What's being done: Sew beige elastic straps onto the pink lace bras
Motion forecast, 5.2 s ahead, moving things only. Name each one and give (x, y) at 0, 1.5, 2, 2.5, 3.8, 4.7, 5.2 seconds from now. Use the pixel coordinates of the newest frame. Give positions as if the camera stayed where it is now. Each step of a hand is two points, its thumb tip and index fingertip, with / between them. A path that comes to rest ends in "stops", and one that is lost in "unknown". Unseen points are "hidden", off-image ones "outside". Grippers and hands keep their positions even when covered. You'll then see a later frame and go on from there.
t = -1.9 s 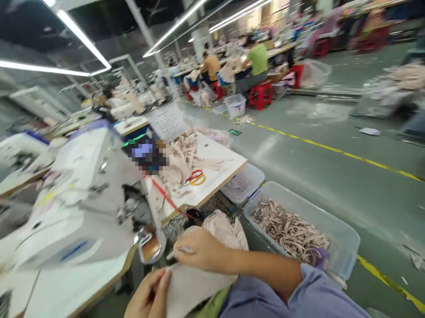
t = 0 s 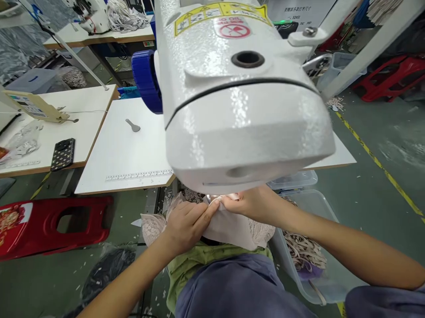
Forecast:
pink lace bra: (222, 225) (222, 220) (229, 220) (221, 218) (207, 225) (208, 229) (220, 223)
beige elastic strap: (226, 198) hidden hidden hidden (204, 214) (207, 219) (212, 215)
left hand: (207, 215)/(219, 200) (216, 204)/(218, 209) (216, 207)/(223, 195) (213, 206)/(218, 198) (195, 213)/(198, 217) (204, 219)/(208, 228) (208, 217)/(203, 232)
right hand: (227, 196)/(245, 199) (228, 185)/(219, 189) (229, 184)/(220, 177) (232, 188)/(225, 173) (201, 225)/(199, 223) (209, 218)/(204, 217) (267, 150)/(260, 144)

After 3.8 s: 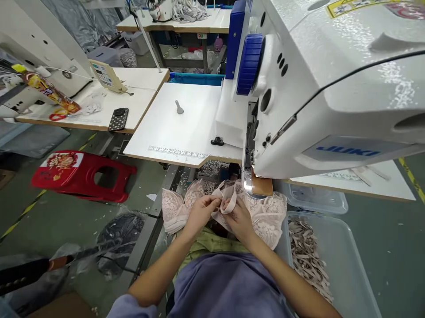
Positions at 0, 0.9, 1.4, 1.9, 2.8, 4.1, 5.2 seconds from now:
pink lace bra: (229, 212) (233, 214) (244, 214) (240, 217) (236, 217) (238, 214) (258, 205)
red and yellow scissors: hidden hidden (315, 151) (303, 173) (265, 240) (343, 166) (343, 166)
beige elastic strap: (228, 201) (233, 205) (237, 205) (234, 217) (237, 203) hidden hidden
left hand: (221, 197)/(221, 203) (233, 204)/(232, 214) (234, 204)/(225, 217) (238, 199)/(238, 210) (238, 201)/(234, 214) (227, 198)/(228, 202) (258, 191)/(253, 186)
right hand: (223, 211)/(221, 209) (235, 206)/(230, 204) (306, 159)/(299, 151) unknown

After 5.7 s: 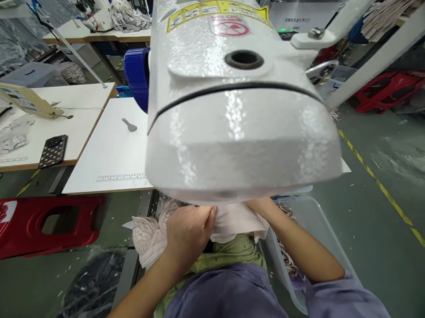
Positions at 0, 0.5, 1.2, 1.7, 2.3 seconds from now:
pink lace bra: (219, 223) (215, 224) (213, 227) (212, 225) (221, 236)
left hand: (213, 206)/(212, 200) (201, 207)/(204, 204) (209, 207)/(211, 202) (204, 206)/(211, 202) (221, 241)/(223, 243)

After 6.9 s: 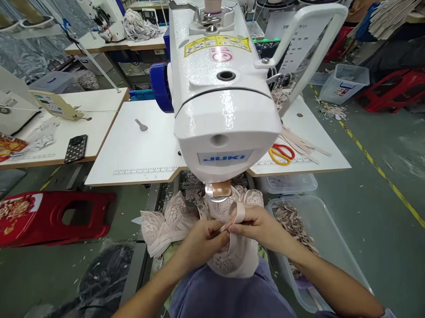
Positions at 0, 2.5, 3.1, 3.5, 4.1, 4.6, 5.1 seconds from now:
pink lace bra: (222, 238) (222, 218) (222, 214) (221, 212) (218, 209) (218, 216) (220, 212)
left hand: (232, 232)/(223, 243) (216, 199)/(224, 194) (210, 199)/(215, 196) (206, 200)/(206, 190) (228, 207)/(226, 190) (226, 205)/(225, 188) (205, 203)/(198, 188)

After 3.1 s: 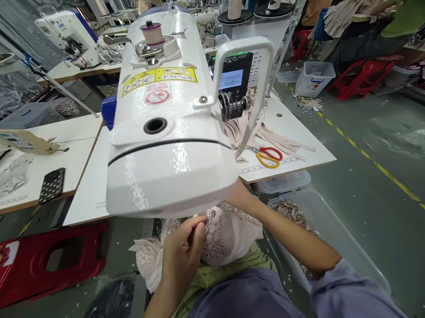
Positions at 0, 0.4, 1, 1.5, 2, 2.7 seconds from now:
pink lace bra: (216, 237) (214, 235) (211, 232) (212, 240) (213, 235) (207, 231)
left hand: (200, 224)/(206, 217) (196, 224)/(196, 212) (221, 228)/(216, 209) (220, 225)/(215, 206) (196, 226)/(187, 210) (180, 217)/(184, 210)
right hand: (206, 185)/(204, 183) (207, 184)/(208, 185) (213, 182)/(216, 187) unknown

